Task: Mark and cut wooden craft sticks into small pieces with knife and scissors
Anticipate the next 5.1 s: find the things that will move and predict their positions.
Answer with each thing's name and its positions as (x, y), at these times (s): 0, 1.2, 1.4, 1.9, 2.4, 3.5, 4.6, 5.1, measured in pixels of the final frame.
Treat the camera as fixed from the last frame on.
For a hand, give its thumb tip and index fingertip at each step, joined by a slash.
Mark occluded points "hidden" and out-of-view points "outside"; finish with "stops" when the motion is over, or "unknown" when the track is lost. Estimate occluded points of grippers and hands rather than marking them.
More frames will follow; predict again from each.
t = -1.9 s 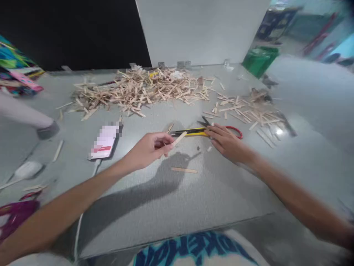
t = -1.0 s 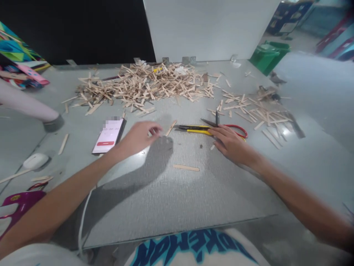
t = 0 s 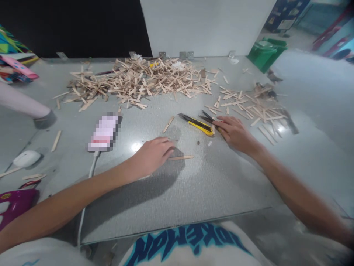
black pencil: (209, 117) (227, 133) (210, 150) (214, 146) (222, 131) (227, 123) stops
wooden craft stick: (181, 157) (185, 158) (184, 158) (186, 158) (188, 159) (163, 130) (195, 162) (171, 139)
wooden craft stick: (168, 125) (168, 125) (168, 125) (168, 125) (168, 125) (163, 135) (180, 126) (180, 126)
left hand: (172, 148)/(173, 151) (179, 177)/(185, 167) (180, 176)/(185, 169) unknown
right hand: (220, 128)/(210, 123) (230, 120)/(233, 126) (214, 138)/(221, 142) (212, 148)/(215, 150) (227, 127)/(226, 126) (229, 124)/(230, 124) (225, 126)/(226, 127) (226, 125)/(227, 127)

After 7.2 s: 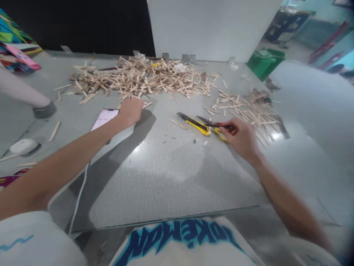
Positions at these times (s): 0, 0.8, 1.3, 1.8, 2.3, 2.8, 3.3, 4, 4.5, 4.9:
wooden craft stick: hidden (153, 126) (166, 135) (168, 138) (144, 102) (179, 123) (176, 115) (172, 106) (165, 101) (179, 139)
right hand: (220, 128)/(220, 128) (219, 127)/(220, 128) (221, 127)/(221, 127) (221, 127)/(222, 127) (222, 126)/(222, 125) (222, 126)/(223, 124) (222, 126)/(223, 124) (222, 126)/(223, 125) (227, 124)/(226, 123) (221, 126)/(225, 130)

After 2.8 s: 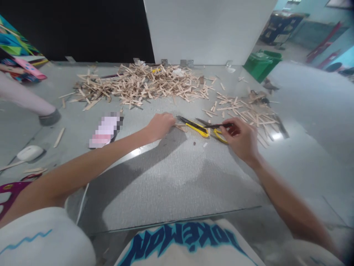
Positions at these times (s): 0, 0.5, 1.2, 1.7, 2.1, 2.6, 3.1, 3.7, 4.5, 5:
black pencil: (219, 126) (220, 124) (220, 125) (223, 124) (225, 126) (231, 137) (206, 144) (215, 144) (218, 147) (216, 147)
wooden craft stick: (179, 125) (176, 117) (172, 109) (165, 104) (179, 140) (180, 150) (179, 153) (181, 150) stops
right hand: (221, 127)/(222, 125) (221, 127)/(222, 125) (221, 127)/(222, 125) (225, 125)/(225, 124) (220, 127)/(224, 131) (213, 131)/(214, 132) (181, 148)/(191, 151) (190, 141)/(197, 147) (195, 140)/(200, 144) (195, 140)/(200, 145)

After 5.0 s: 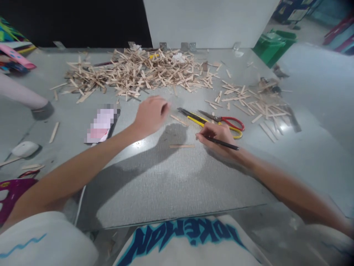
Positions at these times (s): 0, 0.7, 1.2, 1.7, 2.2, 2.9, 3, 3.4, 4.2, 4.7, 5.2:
black pencil: (220, 143) (219, 145) (218, 144) (216, 142) (210, 143) (196, 154) (195, 150) (189, 138) (219, 128) (210, 143) (211, 146)
left hand: (169, 104)/(165, 115) (159, 103)/(159, 97) (163, 110)/(164, 108) (177, 166)/(186, 159) (181, 170)/(188, 162) (169, 119)/(173, 116) (170, 112)/(173, 110) (164, 108)/(165, 104) (175, 168)/(186, 159) stops
right hand: (197, 136)/(203, 140) (197, 136)/(203, 141) (197, 137)/(202, 141) (186, 142)/(196, 144) (185, 144)/(194, 153) (167, 145)/(174, 143) (162, 140)/(173, 143) (165, 121)/(174, 133) (194, 129)/(201, 137) (183, 150)/(193, 153) (184, 150)/(196, 156)

